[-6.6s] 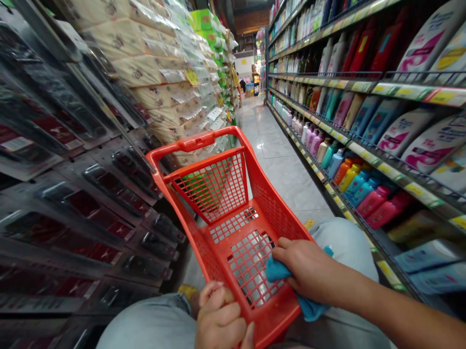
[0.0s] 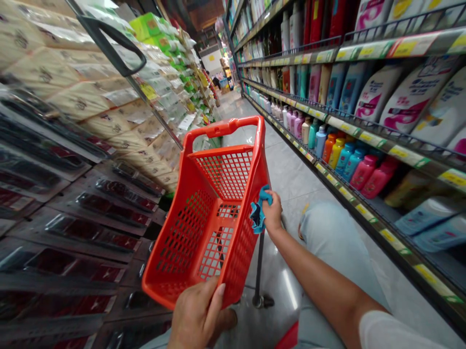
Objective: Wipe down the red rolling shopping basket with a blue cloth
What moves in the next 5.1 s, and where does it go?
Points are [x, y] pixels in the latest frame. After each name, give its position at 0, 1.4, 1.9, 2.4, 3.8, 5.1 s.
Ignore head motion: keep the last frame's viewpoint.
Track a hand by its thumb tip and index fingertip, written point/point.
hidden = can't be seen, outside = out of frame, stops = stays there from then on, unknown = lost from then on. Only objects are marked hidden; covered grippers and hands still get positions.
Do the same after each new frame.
red rolling shopping basket: [213, 218] [211, 211] [210, 204] [208, 202] [194, 213] hidden
blue cloth: [260, 209] [261, 205] [261, 164] [265, 179] [280, 250] [255, 226]
left hand: [222, 287]/[224, 291] [237, 205]/[237, 201] [238, 209]/[238, 201] [231, 212]/[233, 201] [246, 262]/[234, 227] unknown
right hand: [265, 197]/[260, 188] [266, 202]/[264, 192] [265, 164]/[266, 152] [271, 168]/[271, 157] [281, 228]/[252, 229] [241, 217]/[232, 223]

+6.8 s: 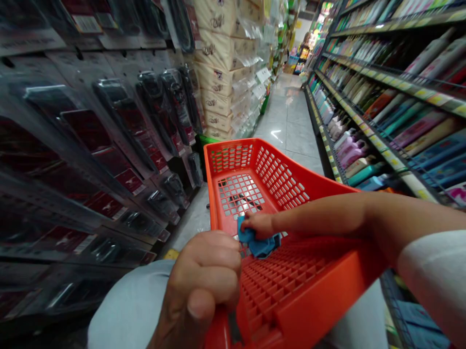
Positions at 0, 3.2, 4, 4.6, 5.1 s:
red rolling shopping basket: [269, 228] hidden [372, 247] hidden [447, 285]
blue cloth: [258, 240] hidden hidden outside [366, 245]

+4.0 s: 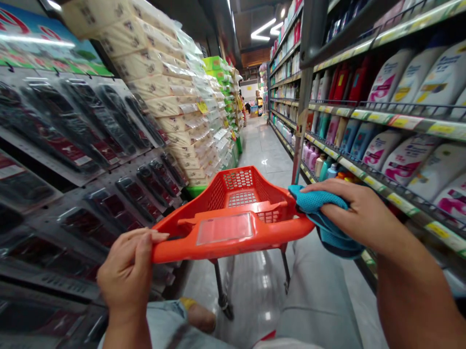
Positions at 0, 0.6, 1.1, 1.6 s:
blue cloth: [324, 217] [286, 238] [274, 218] [258, 226]
left hand: [150, 238]/[162, 240] [240, 265]/[251, 271] [196, 259]/[205, 256] [193, 240]/[195, 240]
right hand: [316, 206]/[298, 200] [286, 229]/[280, 221] [275, 222]/[278, 207] [261, 232]/[261, 217]

